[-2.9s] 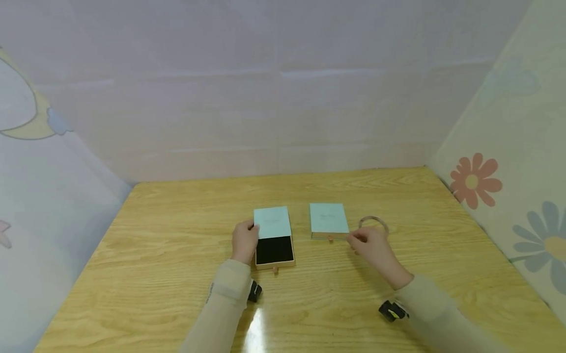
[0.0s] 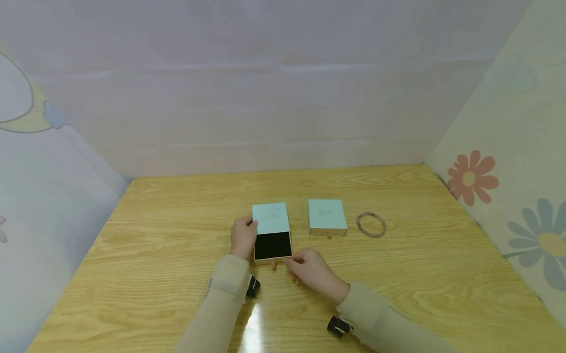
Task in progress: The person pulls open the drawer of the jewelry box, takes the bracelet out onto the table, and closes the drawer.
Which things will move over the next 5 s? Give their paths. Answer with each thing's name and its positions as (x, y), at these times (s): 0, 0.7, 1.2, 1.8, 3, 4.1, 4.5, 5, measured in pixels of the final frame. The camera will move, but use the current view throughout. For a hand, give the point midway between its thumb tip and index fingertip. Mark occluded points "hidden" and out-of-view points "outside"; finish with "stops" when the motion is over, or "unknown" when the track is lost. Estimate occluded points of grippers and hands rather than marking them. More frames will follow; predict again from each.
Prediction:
right hand: (296, 270) (288, 274) (282, 276) (278, 277) (276, 273) (275, 265) stops

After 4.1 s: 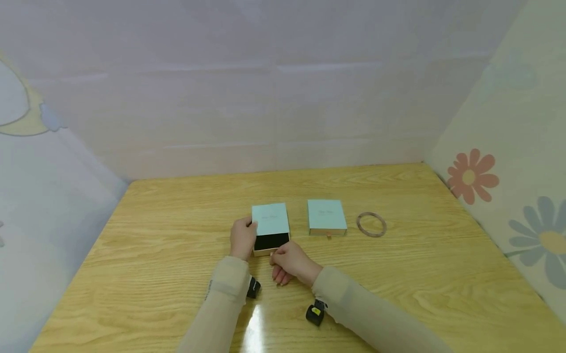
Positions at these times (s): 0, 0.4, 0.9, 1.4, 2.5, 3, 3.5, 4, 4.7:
right hand: (275, 266) (275, 264) (275, 263) (274, 261) (274, 258) (274, 258) (274, 256) (273, 255) (272, 251)

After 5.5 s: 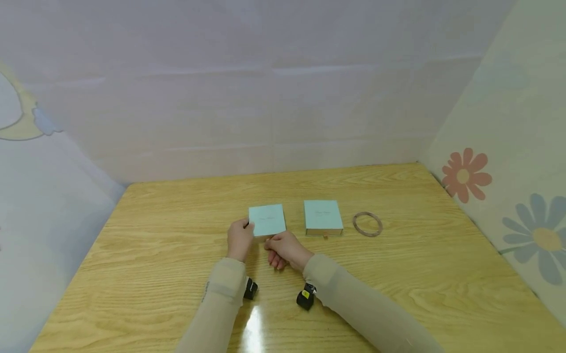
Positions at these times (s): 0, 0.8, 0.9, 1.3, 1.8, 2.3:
right hand: (270, 251) (296, 245) (299, 244) (304, 244) (310, 244) (315, 244)

